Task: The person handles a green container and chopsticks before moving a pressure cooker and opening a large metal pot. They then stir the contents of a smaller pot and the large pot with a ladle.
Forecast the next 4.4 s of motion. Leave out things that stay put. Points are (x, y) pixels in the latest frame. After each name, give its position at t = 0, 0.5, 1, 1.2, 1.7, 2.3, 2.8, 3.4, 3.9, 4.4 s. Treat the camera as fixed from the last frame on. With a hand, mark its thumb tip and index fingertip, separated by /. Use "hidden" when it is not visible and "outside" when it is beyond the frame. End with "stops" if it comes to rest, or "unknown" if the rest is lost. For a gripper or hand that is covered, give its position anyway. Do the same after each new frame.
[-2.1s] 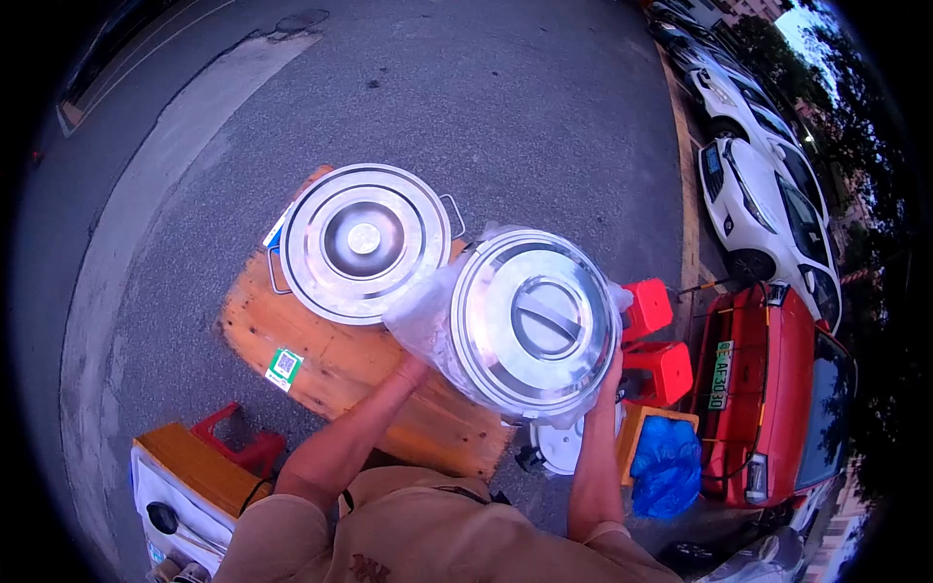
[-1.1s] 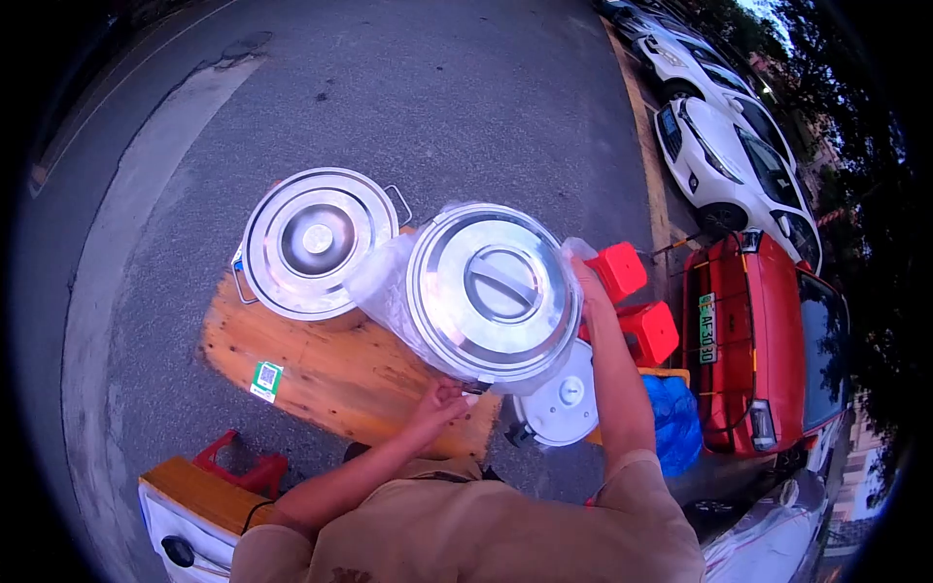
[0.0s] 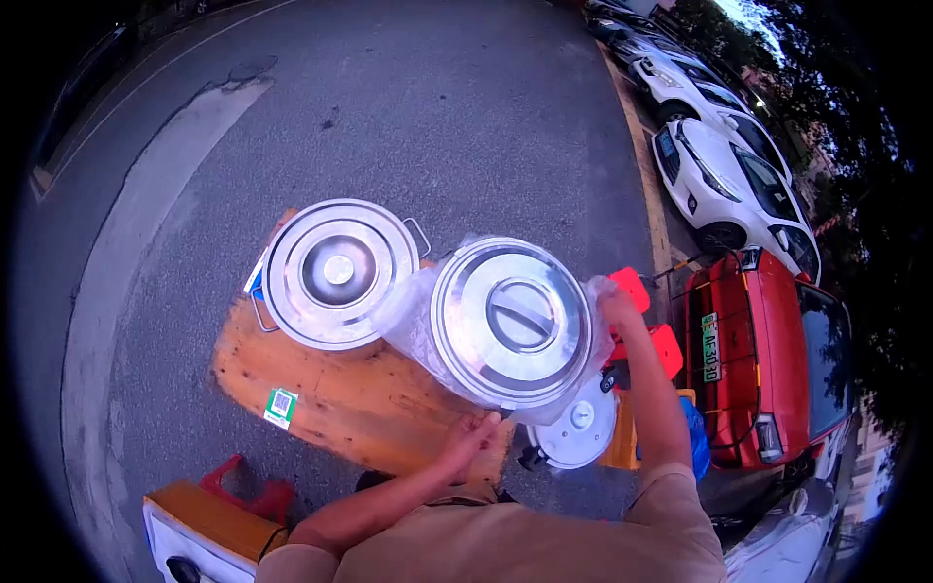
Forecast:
shiny steel lid with bar handle: (516, 318) (516, 318) (516, 318) (516, 318) (516, 318) (516, 318) (515, 318) (477, 259) (320, 269) (332, 255)
left hand: (496, 412)/(494, 422) (485, 413)/(489, 418) (485, 415)/(485, 421) (484, 416)/(483, 423) (503, 447)/(498, 455) (510, 438)/(507, 411) (458, 462)/(465, 445) (401, 400)/(393, 377) (485, 404)/(486, 373) (472, 410)/(485, 401)
right hand: (603, 293)/(605, 293) (486, 230)/(485, 228) (444, 263)/(439, 264) (443, 262)/(438, 260) (436, 250)/(429, 231) (437, 210)/(443, 206) (520, 315)/(522, 299) (480, 244)/(481, 225) (309, 252)/(309, 238) (399, 267)/(408, 238)

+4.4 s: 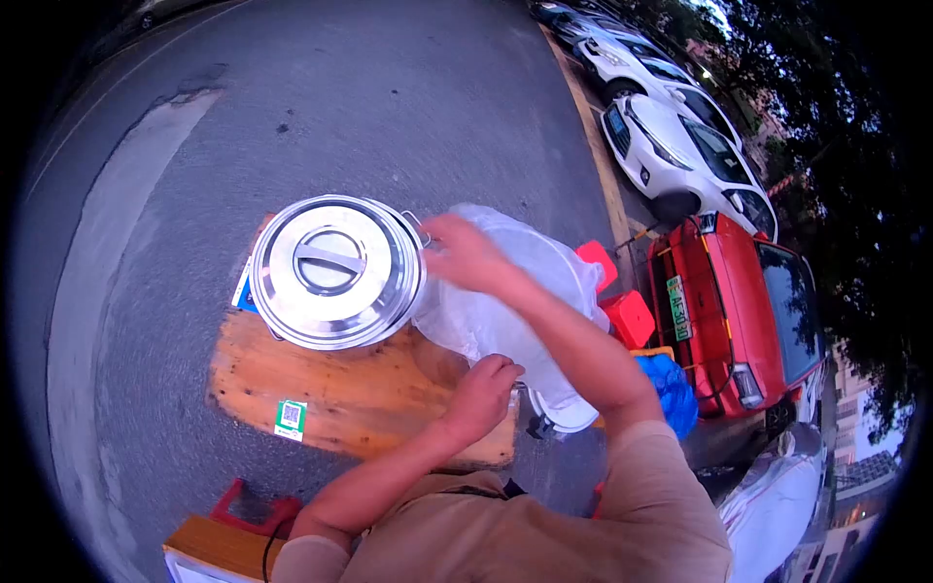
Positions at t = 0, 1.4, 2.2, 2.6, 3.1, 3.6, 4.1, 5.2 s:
translucent plastic sheet: (510, 291) (664, 487) (705, 461) (710, 411) (655, 387) (655, 383) (655, 379) hidden
pressure cooker lid with black handles: (563, 408) (563, 408) (563, 408) (563, 408) (563, 408) (563, 408) (563, 408) (559, 383)
left hand: (512, 378)/(523, 368) (602, 512)/(606, 507) (627, 444)/(624, 442) (616, 445)/(614, 445) (637, 449)/(633, 450) unknown
right hand: (427, 255)/(430, 228) (660, 501)/(658, 497) (703, 467)/(702, 466) (700, 413)/(699, 411) (646, 387)/(642, 388) unknown

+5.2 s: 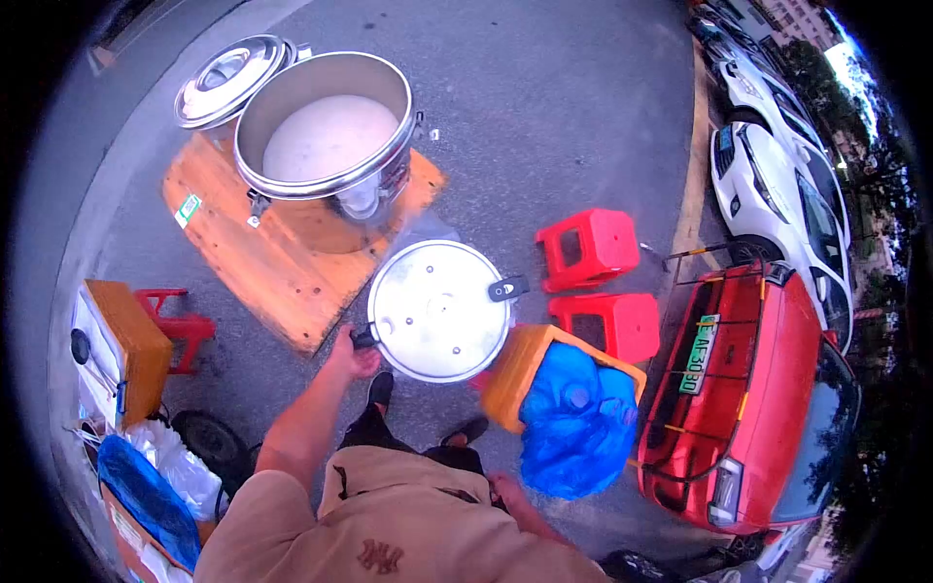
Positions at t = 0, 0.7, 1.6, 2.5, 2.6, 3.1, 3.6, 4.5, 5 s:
pressure cooker lid with black handles: (439, 309) (436, 309) (434, 309) (446, 317) (443, 322) (437, 328) (456, 279) (191, 72) (225, 74)
translucent plastic sheet: (426, 233) (426, 233) (426, 233) (426, 233) (426, 233) (426, 233) (426, 233) (433, 295) (425, 287)
left hand: (353, 317)/(375, 343) (371, 351)/(376, 346) (385, 374)/(379, 354) (367, 383)/(368, 351) (361, 386)/(366, 355) (335, 393)/(345, 363) (287, 398)/(316, 335) (171, 142)/(168, 144) (193, 141)/(192, 143)
right hand: (494, 475)/(489, 479) (473, 364)/(467, 370) (487, 359)/(472, 366) (447, 380)/(458, 364) (453, 374)/(466, 359) (474, 360)/(491, 349) (431, 369)/(446, 357) (469, 332)/(483, 324) (469, 295)/(504, 278)

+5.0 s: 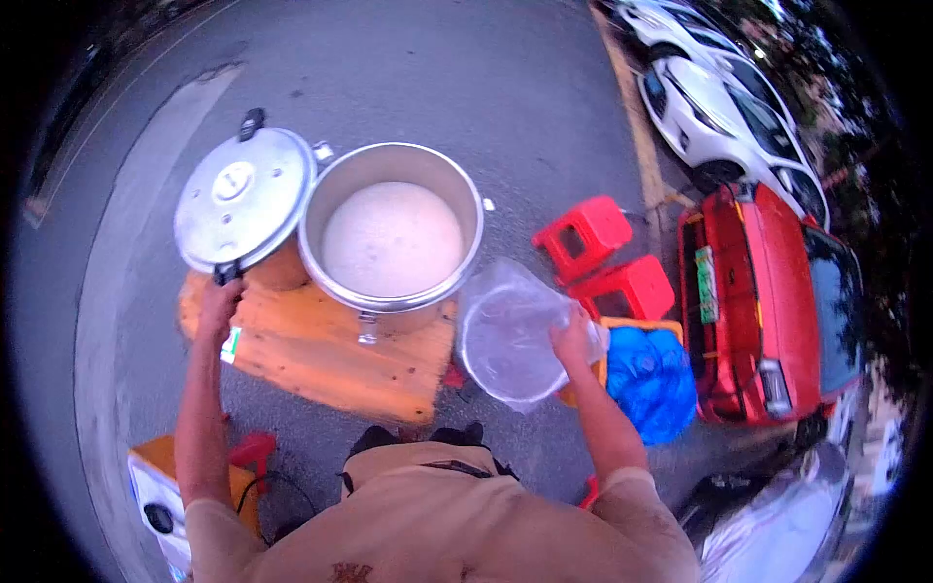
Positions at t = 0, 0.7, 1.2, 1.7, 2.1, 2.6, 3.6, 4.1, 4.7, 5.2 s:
translucent plastic sheet: (522, 332) (493, 323) (488, 321) (490, 328) (515, 327) (625, 344) (759, 495) (722, 572) (792, 463) (787, 379)
left hand: (243, 281)/(239, 282) (253, 272)/(243, 286) (243, 274)/(237, 289) (243, 312)/(248, 325) (444, 372)/(441, 351) (557, 315)/(560, 306) (482, 451)/(486, 442) (490, 483)/(488, 477) (627, 468)/(621, 464) (727, 358)/(722, 356)
right hand: (558, 324)/(579, 302) (552, 309)/(554, 303) (577, 326)/(575, 315) (605, 325)/(604, 314) (617, 316)/(615, 303) (633, 322)/(631, 308) (680, 470)/(683, 460) (642, 519)/(643, 514) (706, 467)/(706, 462) (706, 400)/(707, 396)

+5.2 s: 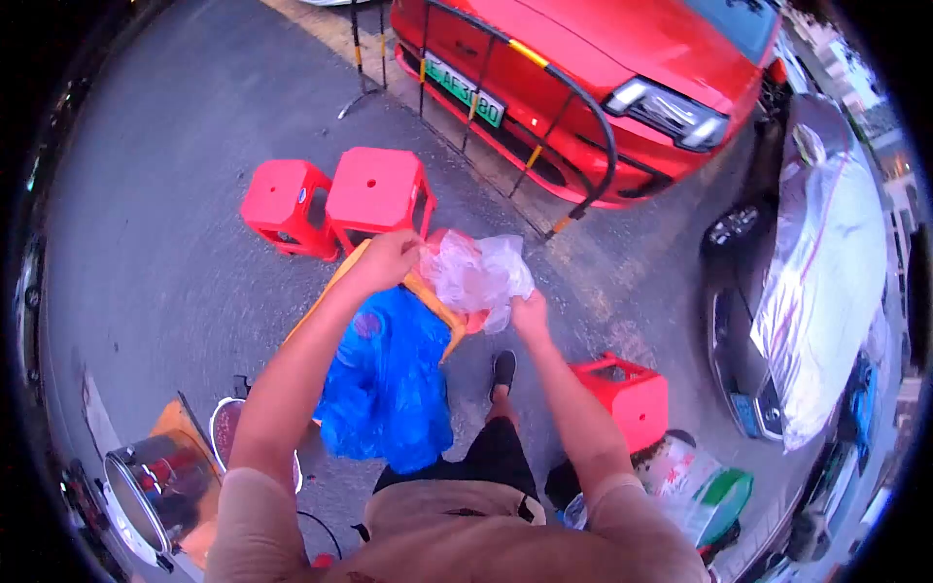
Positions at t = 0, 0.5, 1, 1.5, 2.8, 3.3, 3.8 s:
translucent plastic sheet: (478, 277) (468, 268) (468, 272) (444, 267) hidden hidden hidden
red plastic bag: (452, 277) (456, 251) (447, 266) (460, 251) (456, 271) (480, 284) (480, 284)
left hand: (426, 250)/(425, 247) (447, 228)/(444, 229) (459, 252)/(460, 253) (449, 225)/(450, 224) (505, 274)/(500, 270) (493, 487)/(488, 481) (475, 569)/(486, 557)
right hand: (516, 289)/(515, 278) (485, 284)/(483, 284) (471, 296)/(472, 290) (442, 281)/(452, 260) (499, 313)/(496, 310) (527, 348)/(526, 347) (472, 454)/(477, 449)

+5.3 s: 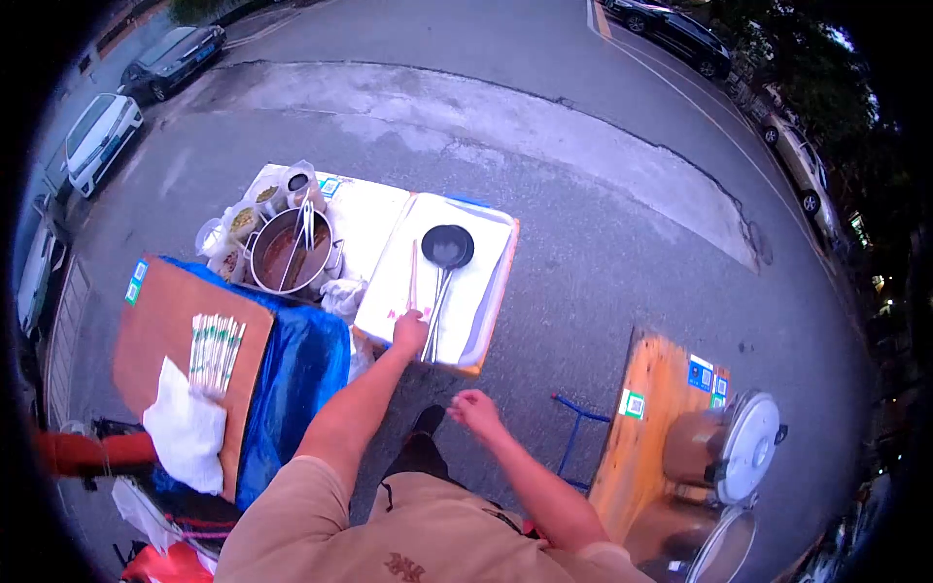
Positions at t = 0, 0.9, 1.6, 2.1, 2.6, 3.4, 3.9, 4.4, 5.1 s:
black ladle with steel handle: (440, 284) (453, 273) (533, 385) (492, 442) (524, 471) (453, 514) (460, 509) (471, 508) (476, 488)
black ladle with steel handle: (445, 289) (475, 274) (575, 533) outside outside outside outside outside outside
left hand: (424, 320)/(423, 313) (453, 298)/(450, 296) (505, 402)/(505, 392) (474, 442)/(476, 435) (496, 467)/(494, 463) (439, 525)/(432, 524) (425, 526)/(424, 523) (437, 524)/(433, 519) (442, 500)/(441, 498)
right hand: (460, 397)/(461, 395) (459, 325)/(458, 330) (533, 572)/(535, 575) outside outside outside outside outside outside

